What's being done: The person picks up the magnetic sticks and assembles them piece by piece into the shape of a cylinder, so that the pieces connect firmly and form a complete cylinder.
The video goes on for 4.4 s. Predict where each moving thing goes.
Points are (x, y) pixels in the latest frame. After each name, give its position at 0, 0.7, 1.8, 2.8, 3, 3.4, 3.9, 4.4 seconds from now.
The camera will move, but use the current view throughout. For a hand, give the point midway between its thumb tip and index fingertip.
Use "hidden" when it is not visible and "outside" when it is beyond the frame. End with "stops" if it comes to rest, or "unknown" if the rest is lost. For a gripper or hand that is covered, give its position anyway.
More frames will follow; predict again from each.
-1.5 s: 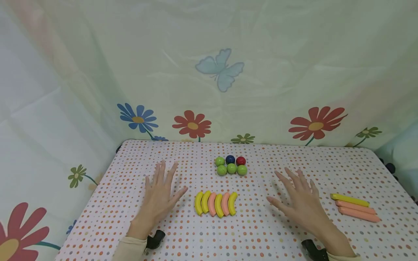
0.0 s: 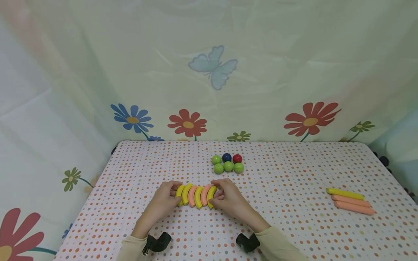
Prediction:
yellow curved magnetic stick: (210, 196) (202, 196) (217, 196) (223, 196) (224, 195) (224, 195) (230, 193) (250, 189)
pink curved magnetic stick: (204, 195) (197, 191) stops
green magnetic ball: (239, 168) (239, 168) (240, 176) (236, 195) (235, 196) (234, 196) (243, 194) (266, 191)
left hand: (191, 192) (184, 180) (225, 197) (231, 197) (232, 197) (232, 196) (233, 188) (232, 170)
right hand: (220, 193) (231, 179) (246, 177) (242, 196) (241, 197) (240, 198) (247, 196) (269, 192)

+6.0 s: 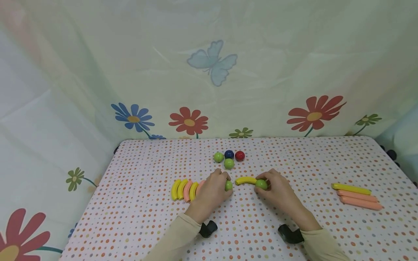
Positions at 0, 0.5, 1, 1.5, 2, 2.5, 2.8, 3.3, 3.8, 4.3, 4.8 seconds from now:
yellow curved magnetic stick: (246, 180) (242, 181) (242, 184) (244, 186) (253, 184) (254, 184) (252, 185) (249, 185) (248, 185) (242, 185) hidden
pink curved magnetic stick: (199, 187) (199, 187) (199, 187) (204, 188) (209, 189) (212, 190) (217, 187) (222, 185) (222, 184) (222, 186) (229, 181)
green magnetic ball: (261, 185) (257, 187) (254, 197) (252, 200) (261, 200) (262, 200) (261, 201) (257, 202) (256, 204) (257, 205) (257, 210)
green magnetic ball: (229, 186) (230, 186) (230, 186) (228, 186) (237, 181) (238, 181) (238, 180) (234, 181) (234, 182) (233, 182) (242, 181)
left hand: (239, 186) (241, 187) (241, 186) (222, 182) (218, 186) (221, 192) (229, 186) (234, 185) (234, 185) (232, 187) (232, 173)
right hand: (265, 185) (261, 187) (258, 186) (253, 188) (262, 186) (264, 186) (263, 186) (260, 188) (257, 186) (241, 184) (248, 184)

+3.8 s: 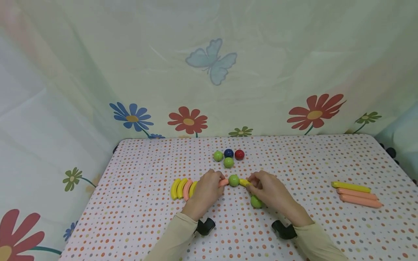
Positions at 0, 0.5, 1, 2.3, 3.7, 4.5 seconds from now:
yellow curved magnetic stick: (248, 184) (242, 184) hidden (264, 202) (262, 204) (259, 203)
pink curved magnetic stick: (222, 183) (222, 185) (229, 180) (242, 176) stops
green magnetic ball: (256, 202) (257, 204) (257, 209) (256, 212) (252, 211) (248, 210)
green magnetic ball: (234, 181) (233, 181) (242, 180) (256, 181) stops
green magnetic ball: (229, 162) (229, 162) (229, 162) (219, 176) (230, 181) (228, 180)
left hand: (234, 184) (232, 186) (232, 172) (230, 177) (240, 182) (209, 189)
right hand: (257, 185) (241, 183) (248, 183) (261, 183) stops

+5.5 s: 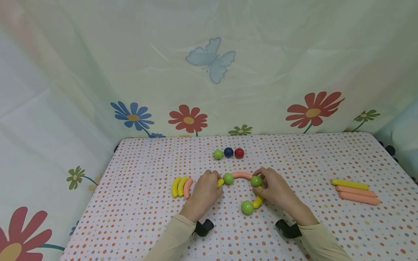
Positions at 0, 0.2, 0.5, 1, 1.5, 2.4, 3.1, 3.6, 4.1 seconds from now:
yellow curved magnetic stick: (259, 201) (259, 201) (257, 203) (247, 207) (230, 206) (235, 208) stops
pink curved magnetic stick: (242, 174) (243, 174) (243, 174) (243, 175) (242, 179) hidden (245, 189) (244, 186) (242, 182)
green magnetic ball: (248, 207) (247, 207) (248, 207) (238, 206) (222, 202) stops
green magnetic ball: (256, 181) (256, 180) (256, 180) (256, 185) (251, 192) (248, 198) stops
right hand: (262, 183) (264, 181) (254, 207) (242, 209) (228, 203) (235, 181) (235, 179) (237, 177) (256, 204)

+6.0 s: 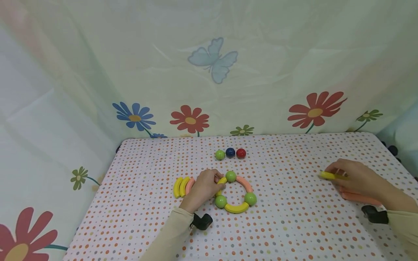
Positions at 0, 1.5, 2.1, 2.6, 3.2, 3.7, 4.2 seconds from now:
yellow straight magnetic stick: (337, 177) (231, 165) stops
pink straight magnetic stick: (348, 190) (348, 190) (348, 190) (348, 190) (353, 186) (303, 184) (255, 186)
right hand: (339, 177) (239, 165) (259, 162) (342, 182) (366, 183) (308, 184) (264, 185)

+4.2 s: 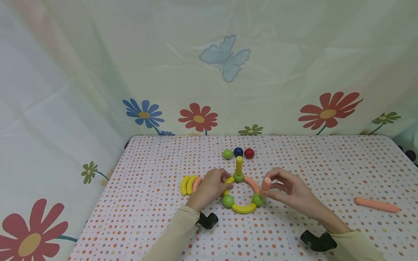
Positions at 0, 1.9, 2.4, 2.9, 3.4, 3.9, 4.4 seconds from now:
yellow curved magnetic stick: (228, 182) (228, 182) (228, 183) (228, 183) (226, 191) hidden hidden
pink straight magnetic stick: (377, 205) hidden (354, 197) (279, 167) (229, 179) (226, 190) (228, 192)

